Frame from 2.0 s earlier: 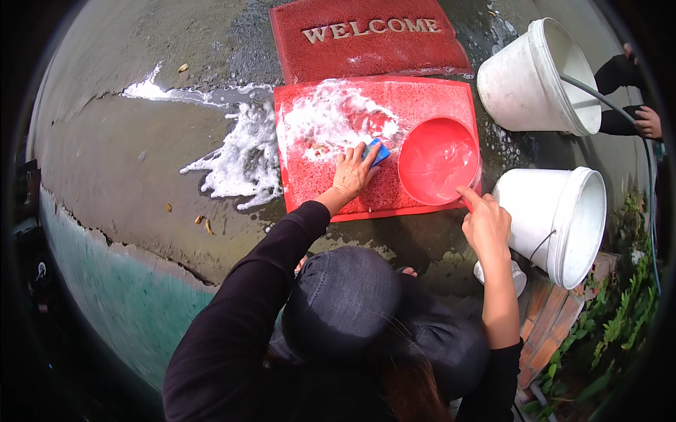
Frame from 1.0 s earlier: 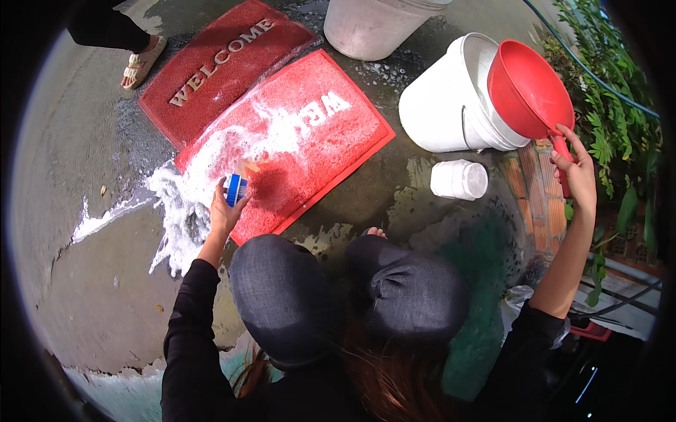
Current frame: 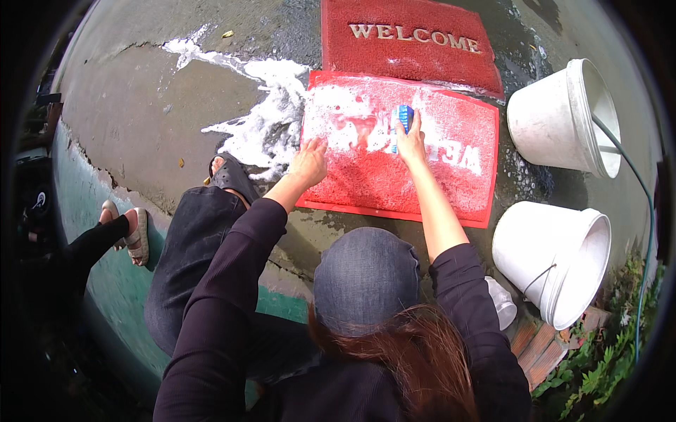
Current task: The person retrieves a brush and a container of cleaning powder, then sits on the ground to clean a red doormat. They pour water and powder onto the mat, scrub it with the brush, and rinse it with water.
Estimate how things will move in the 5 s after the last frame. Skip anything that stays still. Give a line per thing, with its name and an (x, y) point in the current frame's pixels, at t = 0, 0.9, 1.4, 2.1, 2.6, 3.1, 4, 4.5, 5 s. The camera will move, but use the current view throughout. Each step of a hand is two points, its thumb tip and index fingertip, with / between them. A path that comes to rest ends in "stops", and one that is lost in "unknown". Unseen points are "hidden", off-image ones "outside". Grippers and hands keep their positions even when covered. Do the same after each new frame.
blue scrub brush: (402, 127) (286, 95) (415, 86) (467, 111) (485, 147) (429, 143) (425, 177) (462, 202) (459, 205)
left hand: (328, 160)/(325, 140) (327, 187)/(325, 158) (327, 192)/(322, 158) (325, 193)/(320, 158) (321, 189)/(318, 154) (317, 187)/(313, 152) (319, 184)/(315, 151) (364, 105)/(360, 93) (392, 102)/(387, 74)
right hand: (396, 121)/(417, 110) (283, 111)/(280, 88) (401, 92)/(417, 75) (454, 112)/(471, 101) (471, 146)/(485, 130) (419, 152)/(427, 130) (412, 183)/(427, 164) (448, 204)/(468, 190) (445, 209)/(466, 193)

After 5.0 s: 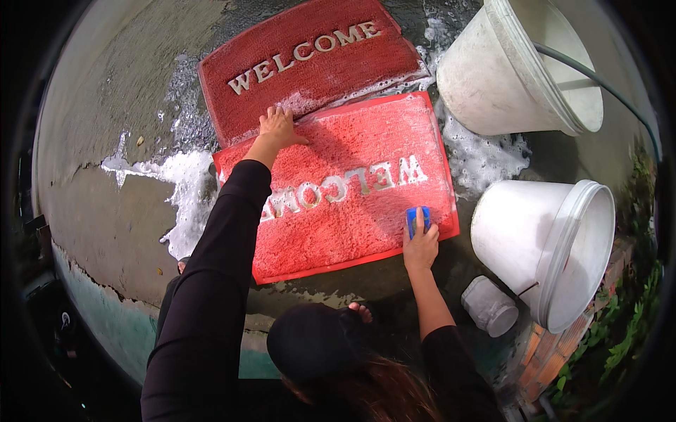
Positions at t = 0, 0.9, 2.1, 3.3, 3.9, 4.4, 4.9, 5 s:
blue scrub brush: (418, 222) (412, 230) (381, 209) (374, 145) (353, 131) (291, 208) (267, 211) (290, 185)
bright red welcome doormat: (338, 185) (304, 185) (240, 193) (355, 204) stops
left hand: (304, 144)/(287, 114) (272, 128)/(245, 116) (227, 230)/(234, 225) (298, 262)/(280, 229) stops
right hand: (406, 230)/(420, 208) (396, 237)/(434, 218) (390, 201)/(371, 193) (364, 157)/(360, 132) (348, 146)/(342, 121) (302, 213)/(287, 194) (281, 214)/(267, 195) (300, 191)/(288, 170)

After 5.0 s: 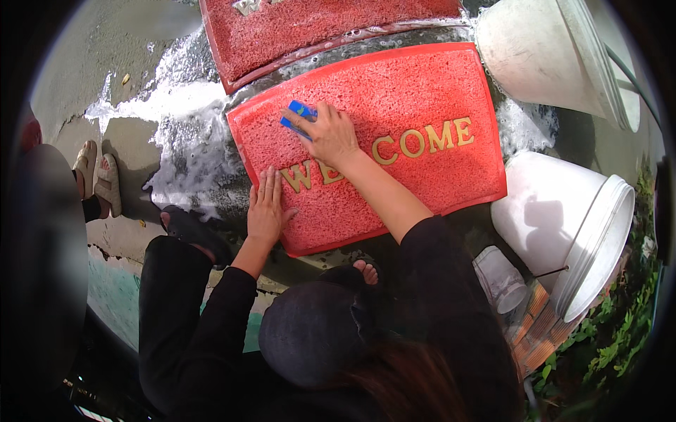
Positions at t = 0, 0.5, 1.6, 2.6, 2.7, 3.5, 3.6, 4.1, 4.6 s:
blue scrub brush: (300, 119) (312, 109) (349, 97) (326, 151) (322, 151) (344, 163) (334, 160) (341, 184) (327, 187)
artificial lavender sprig: hidden hidden hidden hidden hidden (594, 245) (594, 245) (544, 149) (616, 176)
left hand: (295, 211)/(276, 172) (298, 214)/(282, 174) (359, 84)/(370, 99) (338, 139)/(323, 133) (332, 149)/(315, 140) (349, 170)/(335, 148) (345, 169)/(330, 148) (342, 187)/(331, 171) (330, 184)/(324, 179)
right hand: (311, 128)/(299, 101) (313, 124)/(311, 91) unknown

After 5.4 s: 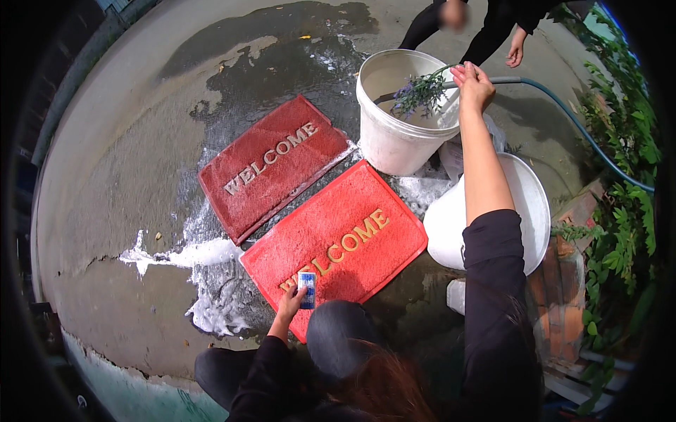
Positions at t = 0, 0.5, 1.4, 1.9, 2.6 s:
blue scrub brush: (306, 290) (315, 288) (270, 255) (263, 259) (260, 245)
artificial lavender sprig: (423, 92) (433, 96) (408, 91) stops
left hand: (303, 288)/(300, 287) (314, 284)/(311, 285) (272, 252)/(263, 240) (267, 265)/(257, 248) (261, 262)/(267, 249)
right hand: (468, 62)/(464, 62) (488, 65)/(483, 65) (489, 326)/(480, 315) (415, 269)/(406, 248) (252, 251)/(269, 218)

